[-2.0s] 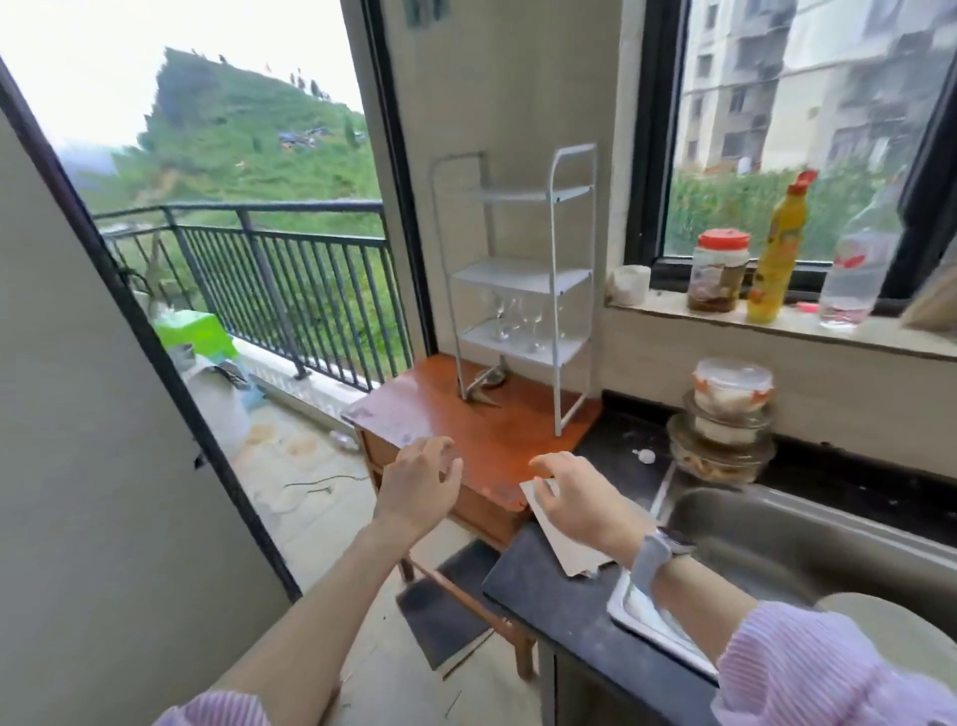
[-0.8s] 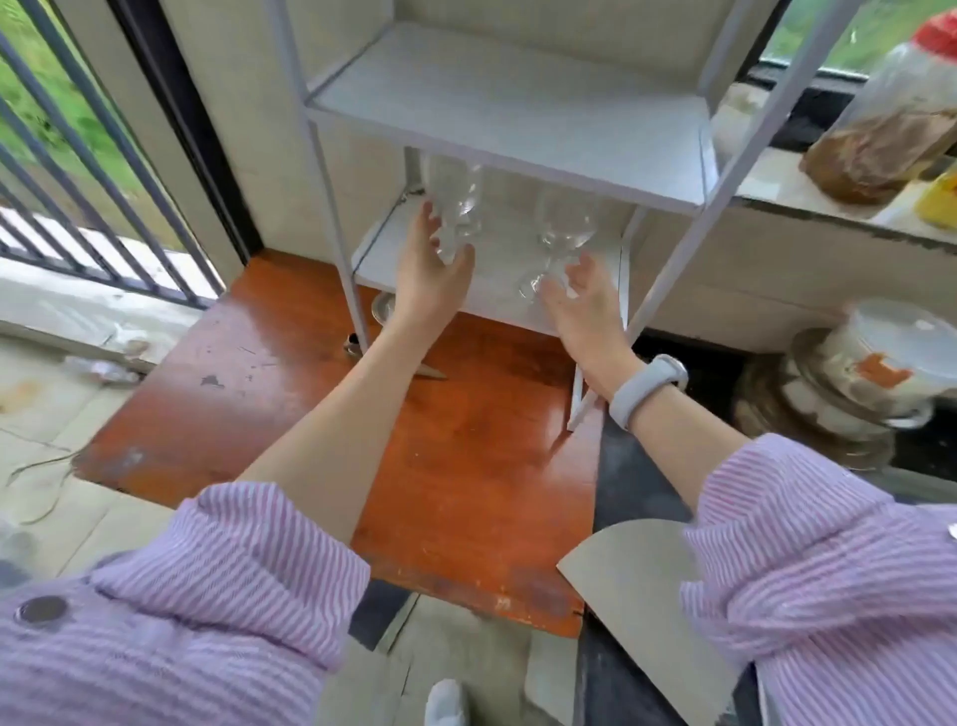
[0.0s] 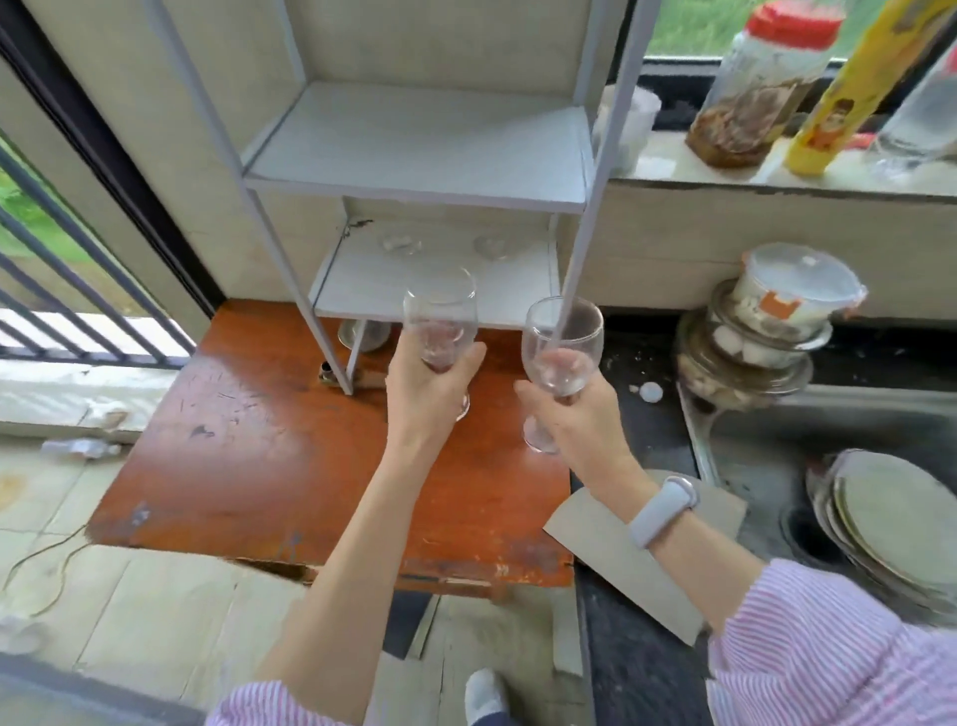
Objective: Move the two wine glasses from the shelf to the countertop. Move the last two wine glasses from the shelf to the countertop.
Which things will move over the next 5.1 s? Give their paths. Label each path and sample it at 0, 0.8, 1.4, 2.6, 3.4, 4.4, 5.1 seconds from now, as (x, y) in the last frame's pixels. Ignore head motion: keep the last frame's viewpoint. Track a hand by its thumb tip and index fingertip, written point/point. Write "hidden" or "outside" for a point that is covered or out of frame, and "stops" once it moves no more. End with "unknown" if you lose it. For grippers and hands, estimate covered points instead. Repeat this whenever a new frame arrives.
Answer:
clear wine glass: (443, 332) outside hidden outside outside stops
left hand: (483, 345)/(459, 329) outside unknown
right hand: (518, 383)/(535, 361) outside unknown

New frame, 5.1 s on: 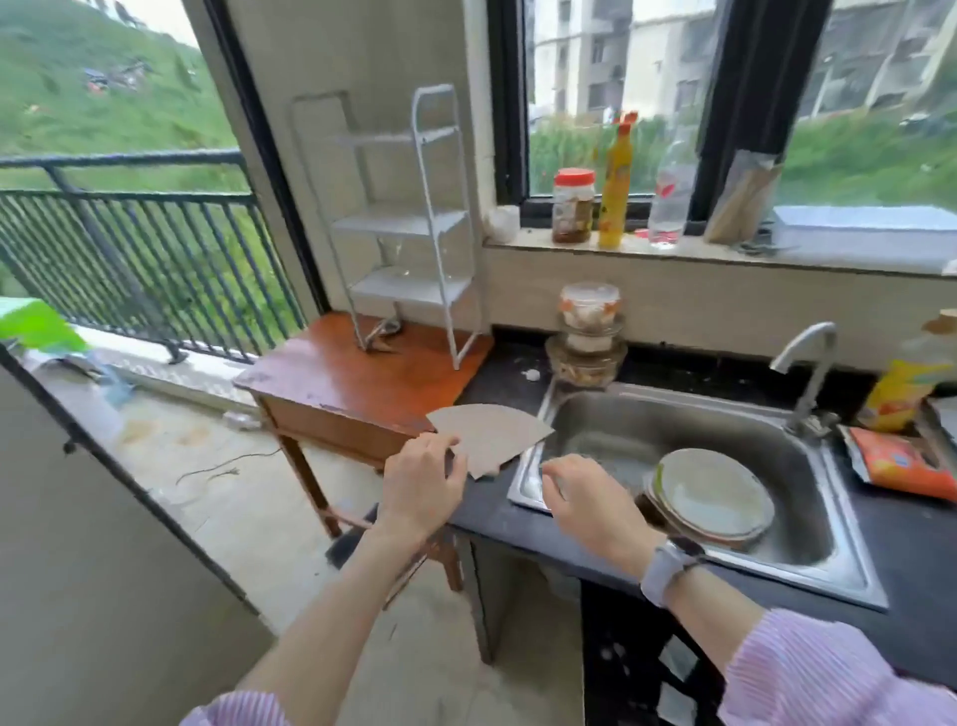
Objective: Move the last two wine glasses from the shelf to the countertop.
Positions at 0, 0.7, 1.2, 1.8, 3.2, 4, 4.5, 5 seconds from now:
clear wine glass: hidden (394, 255) (394, 255) (392, 253) (838, 640) hidden hidden hidden
clear wine glass: hidden (439, 260) (439, 260) (435, 257) outside hidden hidden hidden
left hand: (467, 454)/(463, 438) (346, 305)/(347, 301) (386, 280)/(375, 264) (404, 261)/(395, 248) (849, 714)/(857, 667) unknown
right hand: (554, 479)/(545, 485) (384, 303)/(387, 296) (407, 277)/(423, 266) (426, 261)/(435, 253) outside unknown

